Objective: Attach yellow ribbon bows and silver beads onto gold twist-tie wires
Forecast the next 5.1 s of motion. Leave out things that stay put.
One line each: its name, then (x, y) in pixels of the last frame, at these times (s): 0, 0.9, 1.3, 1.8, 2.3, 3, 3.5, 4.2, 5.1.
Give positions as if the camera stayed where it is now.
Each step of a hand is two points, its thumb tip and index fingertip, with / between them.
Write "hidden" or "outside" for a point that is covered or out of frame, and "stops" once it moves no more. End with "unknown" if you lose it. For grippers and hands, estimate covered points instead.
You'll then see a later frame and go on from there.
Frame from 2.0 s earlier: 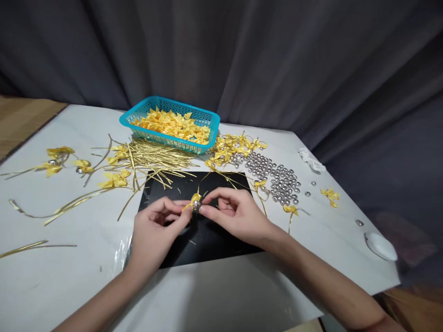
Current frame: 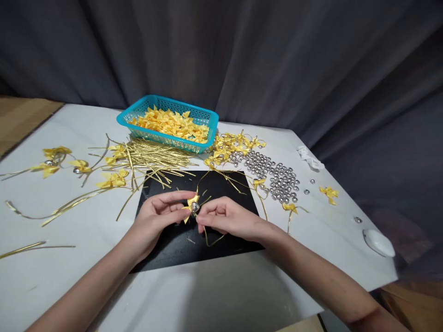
yellow ribbon bow with silver bead and gold thread: (193, 206) (196, 210) (197, 208) (196, 209) (190, 208) (211, 188) (220, 177) (203, 202) (200, 208)
left hand: (189, 210)/(189, 196) (198, 218)/(199, 203) (194, 214)/(196, 198) (194, 215)/(196, 200) (188, 209)/(194, 192) (201, 215)/(203, 210) (192, 211)/(192, 227) (194, 207)/(186, 189) (201, 212)/(198, 202)
right hand: (189, 223)/(197, 232) (194, 218)/(200, 215) (197, 217)/(200, 215) (230, 182)/(231, 182) (200, 217)/(188, 200) (208, 188)/(204, 192) (218, 178)/(221, 180) (197, 202)/(195, 204) (226, 215)/(223, 204)

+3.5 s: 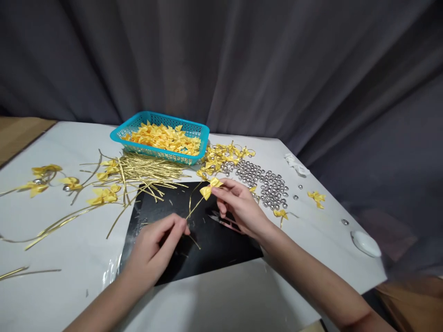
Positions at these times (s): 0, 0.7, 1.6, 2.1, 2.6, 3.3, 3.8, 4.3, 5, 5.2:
yellow ribbon bow with silver bead and gold thread: (210, 188) (195, 213) (193, 220) (194, 219) (194, 220) (195, 233) (198, 239) (197, 244) (198, 250) (198, 250)
pink thread snips: (227, 222) hidden (222, 219) (224, 210) (217, 216) (221, 230) (221, 235) (218, 239) (216, 242) (216, 242)
left hand: (184, 223)/(184, 240) (186, 218)/(178, 201) (194, 223)/(190, 213) (193, 224)/(190, 212) (190, 222)/(192, 212) (192, 233)/(198, 222) (196, 238)/(201, 229) (199, 245)/(203, 232) (200, 250)/(205, 238) (199, 251)/(205, 238)
right hand: (208, 189)/(211, 190) (188, 213)/(187, 215) (219, 225)/(216, 214) (222, 214)/(218, 205) (211, 217)/(215, 221) (210, 248)/(223, 238) (208, 252)/(221, 244) (207, 253)/(218, 248) (207, 257)/(217, 252) (207, 255)/(219, 253)

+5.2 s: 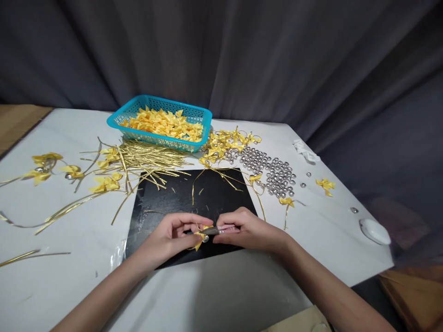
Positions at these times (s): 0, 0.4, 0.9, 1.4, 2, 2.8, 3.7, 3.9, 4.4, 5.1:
yellow ribbon bow with silver bead and gold thread: (201, 237) (201, 237) (201, 238) (203, 234) (204, 217) (199, 215) (201, 234) (197, 229) (201, 227) (206, 221)
pink thread snips: (220, 230) (220, 231) (219, 232) (228, 223) (235, 196) stops
left hand: (202, 238)/(208, 226) (204, 241)/(210, 225) (202, 245)/(209, 228) (201, 242)/(208, 225) (200, 226)/(201, 208) (195, 225)/(196, 204) (196, 240)/(202, 224) (190, 235)/(195, 224) (189, 222)/(197, 220) (188, 218)/(197, 218)
right hand: (211, 242)/(223, 240) (211, 244)/(220, 240) (211, 246)/(223, 241) (216, 238)/(231, 229) (207, 231)/(198, 204) (209, 220)/(211, 233) (223, 230)/(226, 233) (253, 199)/(250, 206) (228, 174)/(227, 176) (176, 159)/(179, 156)

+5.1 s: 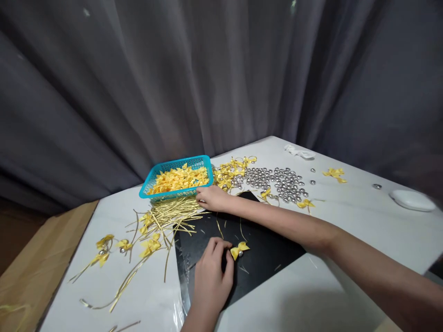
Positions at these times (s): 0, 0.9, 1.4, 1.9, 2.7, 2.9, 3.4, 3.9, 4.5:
gold twist-tie wire: hidden (222, 233) (222, 232) (220, 241) (223, 252) (224, 249) (223, 254) (224, 251) (225, 256)
left hand: (223, 254)/(231, 251) (209, 238)/(211, 236) (207, 239)/(205, 244) (214, 242)/(212, 260) (217, 253)/(213, 269) (218, 253)/(219, 267) (219, 258)/(215, 271) (220, 252)/(216, 271) (221, 254)/(213, 270)
right hand: (194, 204)/(196, 200) (220, 227)/(214, 229) (220, 225)/(220, 232) (221, 241)/(223, 243) (219, 250)/(227, 251) (219, 245)/(227, 249) (217, 253)/(228, 252) (217, 256)/(226, 253) (220, 253)/(225, 254)

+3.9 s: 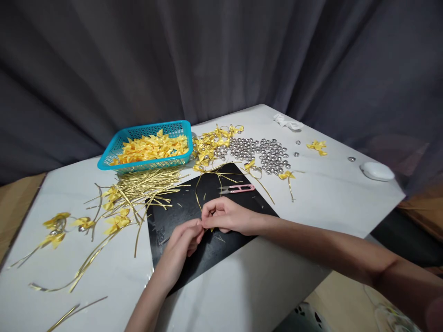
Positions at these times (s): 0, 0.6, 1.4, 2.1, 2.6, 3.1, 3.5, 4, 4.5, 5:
yellow ribbon bow with silver bead and gold thread: (212, 227) (212, 227) (212, 227) (219, 219) (217, 218) (212, 219) (212, 220) (212, 222) (208, 224) (209, 224)
gold twist-tie wire: (201, 224) (202, 228) (201, 225) (213, 222) (208, 224) (206, 222) (207, 222) (208, 226) stops
left hand: (197, 225)/(192, 243) (198, 227)/(188, 244) (197, 224)/(193, 240) (212, 226)/(210, 215) (215, 226)/(209, 224) (212, 223)/(209, 220) (210, 221)/(210, 219) (212, 230)/(207, 223) (210, 227)/(206, 224) (209, 228)/(207, 227)
right hand: (192, 230)/(204, 226) (196, 227)/(202, 227) (195, 223)/(202, 225) (229, 214)/(235, 214) (223, 227)/(224, 229) (213, 219)/(215, 220) (212, 217)/(213, 220) (219, 220)/(217, 222) (208, 234)/(211, 236) (212, 222)/(213, 224)

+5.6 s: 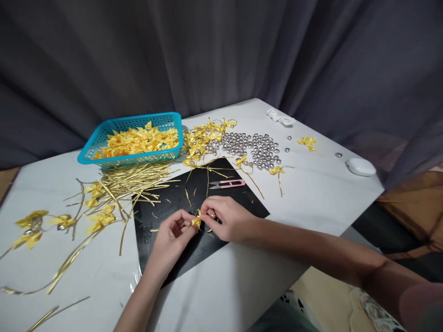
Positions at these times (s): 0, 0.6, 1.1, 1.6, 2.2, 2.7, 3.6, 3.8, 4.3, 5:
gold twist-tie wire: (196, 225) (196, 225) (199, 231) (199, 231) (194, 224) (199, 231) (200, 230) (199, 229) (201, 231) (200, 234)
right hand: (201, 218)/(202, 220) (202, 217)/(202, 221) (201, 218)/(202, 221) (202, 219)/(203, 221) (198, 222)/(190, 214) (198, 224)/(201, 222) (199, 222)/(202, 223) (199, 223)/(202, 224) (196, 226)/(199, 224) (207, 213)/(210, 215)

